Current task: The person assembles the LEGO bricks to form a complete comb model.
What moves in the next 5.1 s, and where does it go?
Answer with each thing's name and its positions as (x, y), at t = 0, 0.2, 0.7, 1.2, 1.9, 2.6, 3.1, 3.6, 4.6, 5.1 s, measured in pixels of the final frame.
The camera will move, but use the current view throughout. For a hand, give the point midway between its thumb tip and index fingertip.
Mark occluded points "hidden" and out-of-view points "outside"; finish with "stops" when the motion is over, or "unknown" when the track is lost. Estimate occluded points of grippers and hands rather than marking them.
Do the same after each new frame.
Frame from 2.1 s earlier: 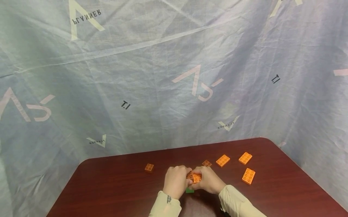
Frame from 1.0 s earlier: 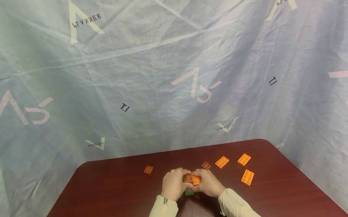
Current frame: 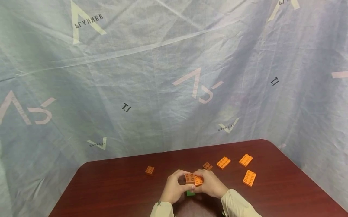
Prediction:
flat orange 2x4 LEGO plate: (250, 178) (250, 178) (250, 178) (250, 178) (250, 178) (250, 178) (249, 179) (247, 180) (239, 176) (231, 172)
right hand: (190, 187) (192, 184) (201, 184) (213, 179) (236, 172) (248, 173) (250, 178) (244, 181) (235, 177) (226, 174)

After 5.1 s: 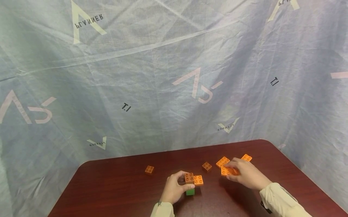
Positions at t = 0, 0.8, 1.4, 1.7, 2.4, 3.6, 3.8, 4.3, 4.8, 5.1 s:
flat orange 2x4 LEGO plate: (230, 172) (218, 171) (207, 170) (200, 172) (194, 175) stops
right hand: (225, 174) (213, 174) (201, 172) (196, 173) (189, 176) (190, 179) (189, 179) (188, 178) (191, 178) (196, 178)

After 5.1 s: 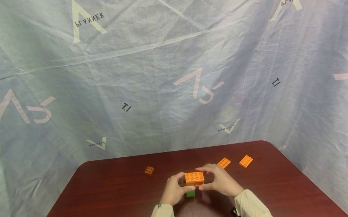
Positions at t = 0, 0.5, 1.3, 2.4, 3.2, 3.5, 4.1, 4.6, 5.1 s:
brown 2x2 LEGO brick: hidden (207, 167) (207, 167) (207, 167) (208, 167) (207, 167) (204, 164) (196, 168) (193, 171)
right hand: (197, 179) (207, 172) (210, 168) (207, 169) (208, 169) (207, 169) (203, 165) (194, 169) (190, 172)

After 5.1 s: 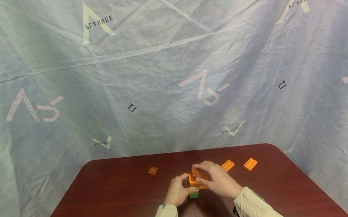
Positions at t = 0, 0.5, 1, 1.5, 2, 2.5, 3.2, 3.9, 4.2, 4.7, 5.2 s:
right hand: (194, 173) (193, 174) (193, 177) (194, 177) (193, 178) (193, 179) (193, 180) (192, 179) (192, 180) (195, 179) (208, 176)

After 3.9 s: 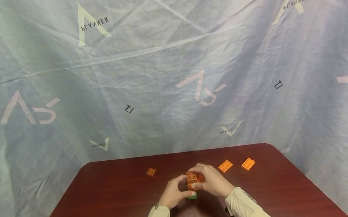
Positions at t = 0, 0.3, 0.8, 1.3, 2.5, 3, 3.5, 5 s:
right hand: (190, 180) (190, 180) (193, 179) (205, 176) (227, 167) (226, 166) (225, 170) (217, 166)

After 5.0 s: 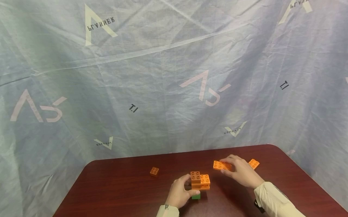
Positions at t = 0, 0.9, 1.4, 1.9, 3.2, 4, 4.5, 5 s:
flat orange 2x4 LEGO plate: (222, 166) (206, 168) (201, 171) stops
left hand: (199, 186) (199, 186) (199, 186) (199, 186) (199, 186) (200, 187) (196, 185) (172, 171)
right hand: (220, 166) (204, 168) (198, 172) (197, 174) (196, 177) (193, 177) stops

